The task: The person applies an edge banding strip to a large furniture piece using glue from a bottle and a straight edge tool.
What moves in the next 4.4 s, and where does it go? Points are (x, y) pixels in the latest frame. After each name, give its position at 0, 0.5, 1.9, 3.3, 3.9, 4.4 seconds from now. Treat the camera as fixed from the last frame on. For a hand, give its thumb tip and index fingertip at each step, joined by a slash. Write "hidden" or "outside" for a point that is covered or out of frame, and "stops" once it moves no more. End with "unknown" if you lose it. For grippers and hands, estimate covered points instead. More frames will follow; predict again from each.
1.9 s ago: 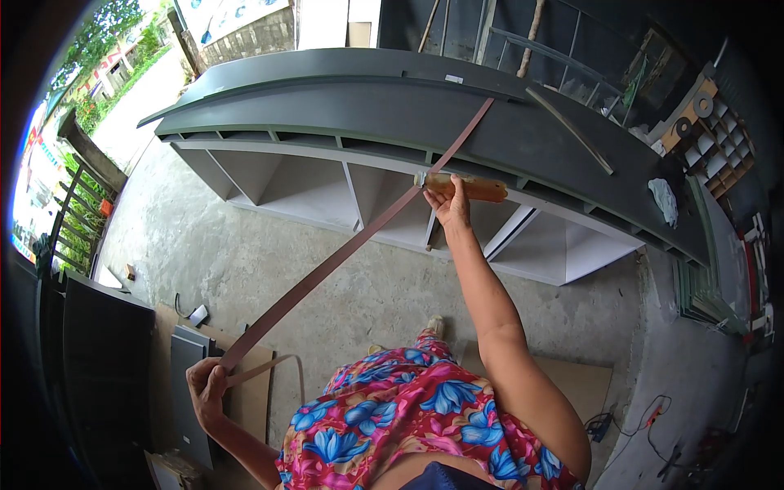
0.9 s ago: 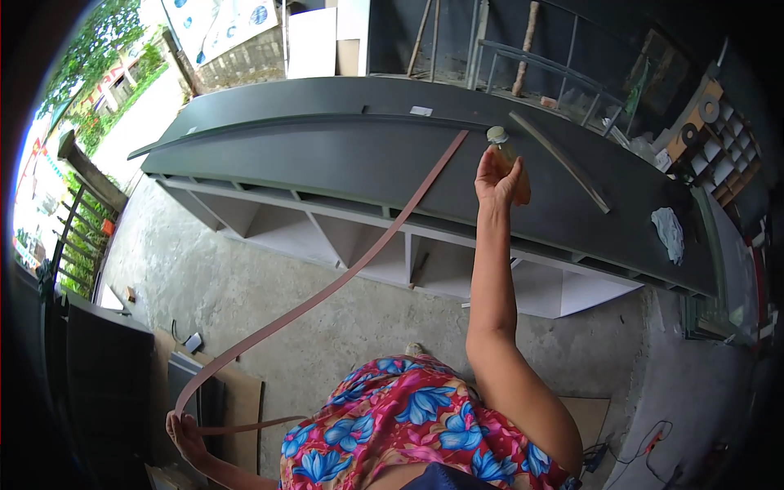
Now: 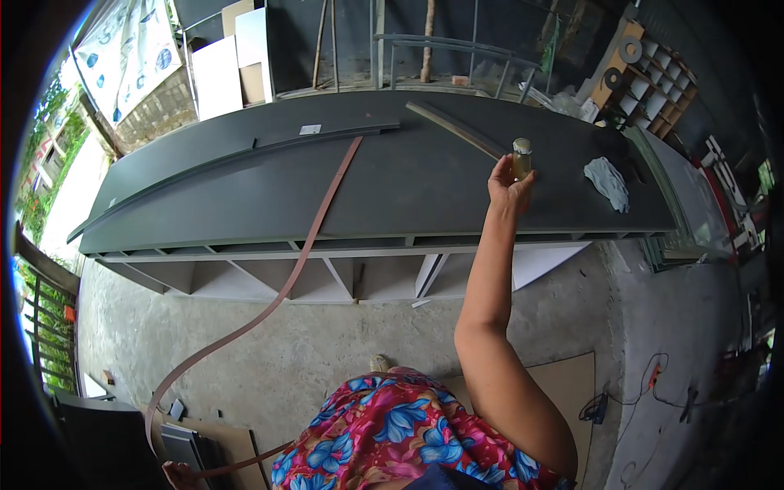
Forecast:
reddish-brown edge banding strip: (263, 316) (254, 300) (277, 106) (261, 94) (235, 171) (188, 308)
amber glue bottle: (522, 167) (565, 184) (648, 184) (654, 196) stops
left hand: (165, 437)/(174, 435) (219, 386)/(230, 388) (301, 373)/(316, 373) (328, 370)/(345, 365) (337, 424)/(354, 413) outside
right hand: (536, 169)/(521, 161) (583, 188)/(564, 178) (652, 196)/(648, 183) (653, 205)/(650, 194) (628, 187)/(618, 178) (489, 148)/(482, 149)

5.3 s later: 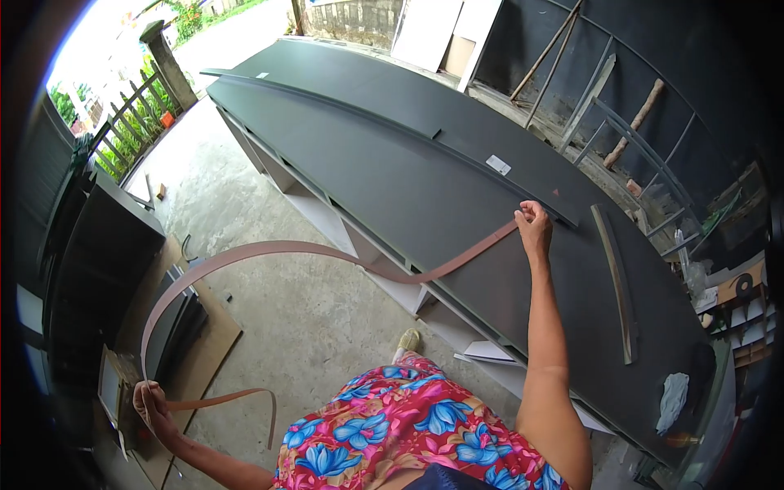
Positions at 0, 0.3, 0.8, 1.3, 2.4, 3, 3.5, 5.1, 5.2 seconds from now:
reddish-brown edge banding strip: (270, 247) (276, 214) (316, 165) (293, 164) (342, 161) (395, 171) (433, 249) (194, 239) (187, 247)
left hand: (142, 384)/(151, 385) (141, 334)/(150, 336) (148, 259)/(158, 262) (139, 209)/(146, 211) (143, 178)/(149, 176) (170, 143)/(176, 142) (199, 109)/(206, 99) (135, 253)/(139, 253) (127, 274)/(131, 273)
right hand: (518, 212)/(524, 206) (510, 190)/(515, 179) (521, 228)/(514, 215) (501, 246)/(496, 225) (479, 259)/(482, 254) (570, 303)/(582, 310) (570, 372)/(585, 378) (615, 224)/(626, 237) (592, 196)/(607, 202)

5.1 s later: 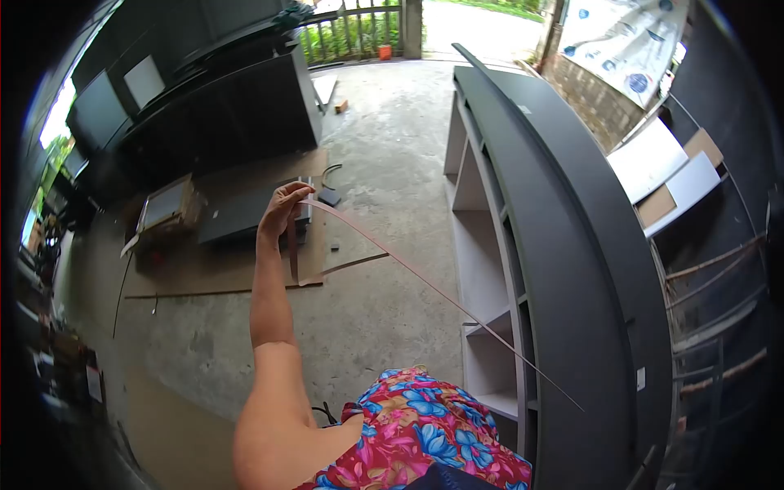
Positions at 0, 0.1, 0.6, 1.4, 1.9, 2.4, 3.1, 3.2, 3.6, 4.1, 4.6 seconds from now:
reddish-brown edge banding strip: (410, 268) (396, 271) (397, 297) (519, 254) (593, 329) (620, 438) (582, 463) (583, 464) (594, 447) (619, 375) (596, 342)
left hand: (308, 188)/(312, 192) (282, 200)/(287, 203) (225, 232)/(230, 232) (368, 139)/(370, 143) (476, 123)/(474, 124) (581, 193)/(579, 192) (562, 251)/(559, 248) (564, 254)/(560, 251) (564, 243)/(562, 241) (572, 257)/(567, 247) (569, 252)/(567, 247)
right hand: (656, 489)/outside (665, 464)/(666, 471) (667, 426)/(665, 436) outside outside outside outside outside outside stops

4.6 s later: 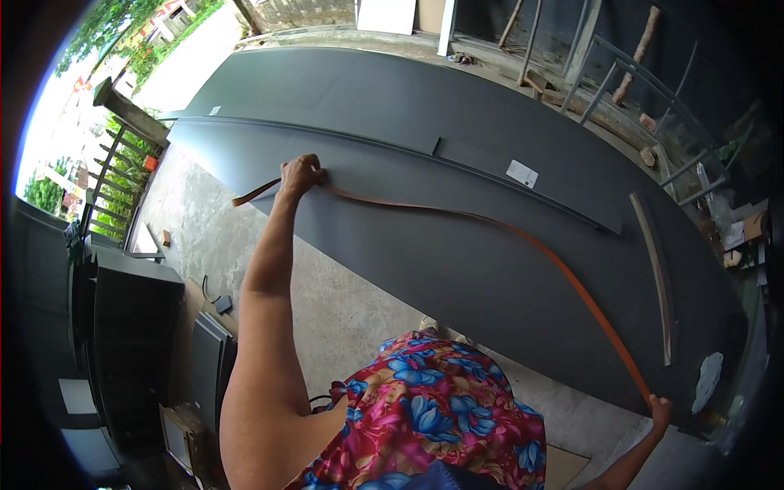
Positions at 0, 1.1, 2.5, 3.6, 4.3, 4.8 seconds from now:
reddish-brown edge banding strip: (423, 208) (508, 357) (632, 391) (633, 387) (636, 389) (633, 398)
short grey straight edge board: (659, 277) (659, 277) (659, 277) (655, 280) (682, 333) (675, 358)
left hand: (321, 173)/(316, 171) (389, 165)/(379, 153) (622, 399)/(632, 387) (614, 394)/(623, 383) (610, 395)/(620, 384) (608, 400)/(620, 390)
right hand: (654, 396)/(658, 408) (652, 392)/(657, 399) (660, 387)/(665, 388) (661, 319)/(672, 314) (678, 370)/(689, 363) (664, 394)/(676, 390)

